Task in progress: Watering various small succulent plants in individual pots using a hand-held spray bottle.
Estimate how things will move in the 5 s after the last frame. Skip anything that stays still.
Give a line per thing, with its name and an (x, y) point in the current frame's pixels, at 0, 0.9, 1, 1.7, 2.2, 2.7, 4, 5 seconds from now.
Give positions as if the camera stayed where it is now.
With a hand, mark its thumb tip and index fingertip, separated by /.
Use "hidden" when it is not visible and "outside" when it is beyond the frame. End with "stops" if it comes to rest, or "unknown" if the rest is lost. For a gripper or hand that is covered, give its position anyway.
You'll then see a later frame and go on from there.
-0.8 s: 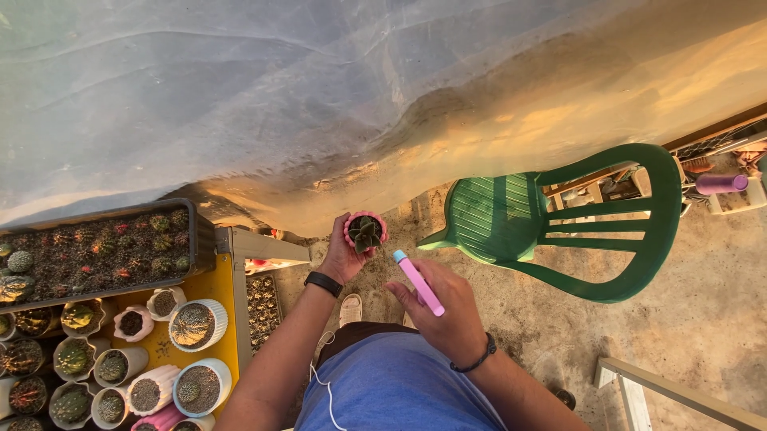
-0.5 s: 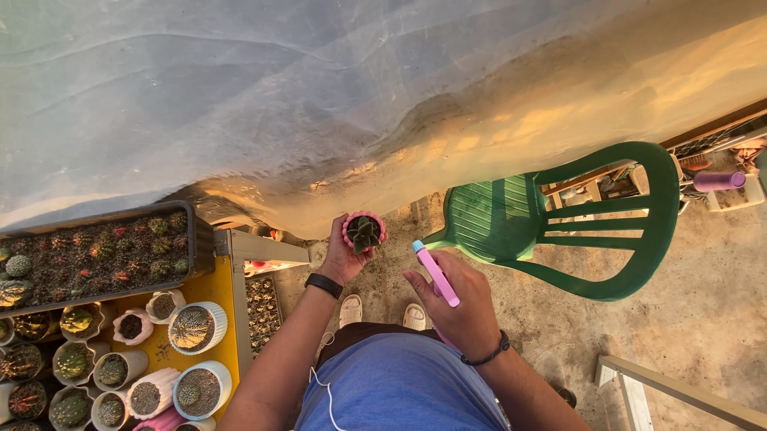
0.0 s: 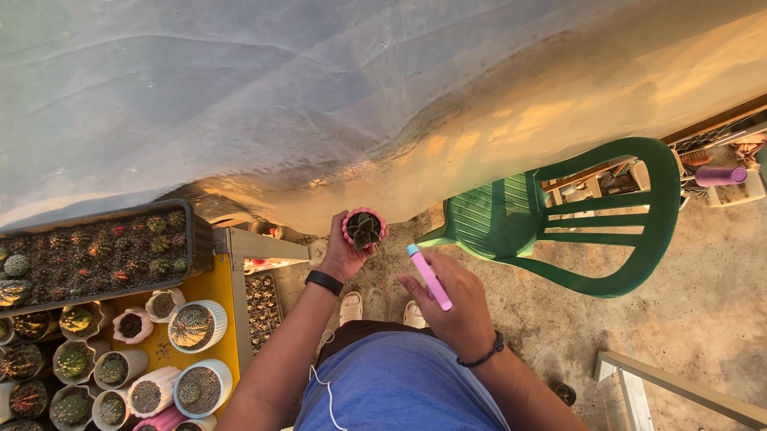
small pink ribbed pot with green succulent: (363, 227) (366, 229) (366, 230) (372, 229) (388, 221) (417, 210) (376, 212) (389, 201)
pink spray bottle with blue nozzle: (433, 285) (401, 311) (404, 311) (453, 296) (479, 297) (489, 309) (433, 286) (416, 292)
left hand: (349, 211)/(374, 218) (351, 213)/(372, 221) (351, 213)/(372, 220) (359, 207)/(365, 226) (367, 209)/(388, 201) (403, 193)/(436, 203) (365, 187)/(399, 197) (378, 176)/(408, 194)
right hand: (399, 280)/(414, 266) (353, 315)/(377, 296) (358, 311)/(374, 287) (420, 256)/(430, 249) (453, 259)/(460, 251) (453, 295)/(461, 280) (414, 255)/(425, 256) (387, 282)/(397, 266)

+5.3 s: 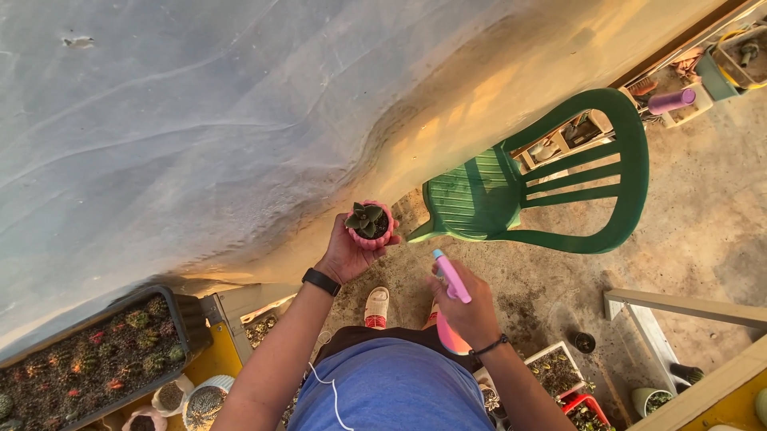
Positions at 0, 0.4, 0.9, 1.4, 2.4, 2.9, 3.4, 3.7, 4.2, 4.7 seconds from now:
small pink ribbed pot with green succulent: (370, 224) (372, 222) (365, 233) (360, 223) (385, 222) (396, 229) (419, 221) (419, 236) (379, 262) (319, 361)
pink spray bottle with blue nozzle: (453, 303) (417, 308) (446, 298) (434, 302) (463, 287) (479, 279) (515, 249) (479, 256) (427, 271) (362, 326)
left hand: (357, 215)/(393, 218) (358, 211)/(389, 213) (354, 206)/(386, 225) (347, 204)/(378, 224) (370, 210)/(401, 207) (378, 208)/(412, 210) (395, 205)/(430, 201) (389, 220)/(427, 212) (360, 272)/(355, 247) (355, 359)/(294, 352)
right hand: (427, 280)/(433, 270) (392, 301)/(398, 286) (422, 277)/(432, 273) (409, 289)/(412, 277) (442, 297)/(437, 279) (456, 279)/(458, 278) (496, 231)/(508, 216) (451, 255)/(464, 230) (398, 272)/(402, 249) (346, 342)/(329, 326)

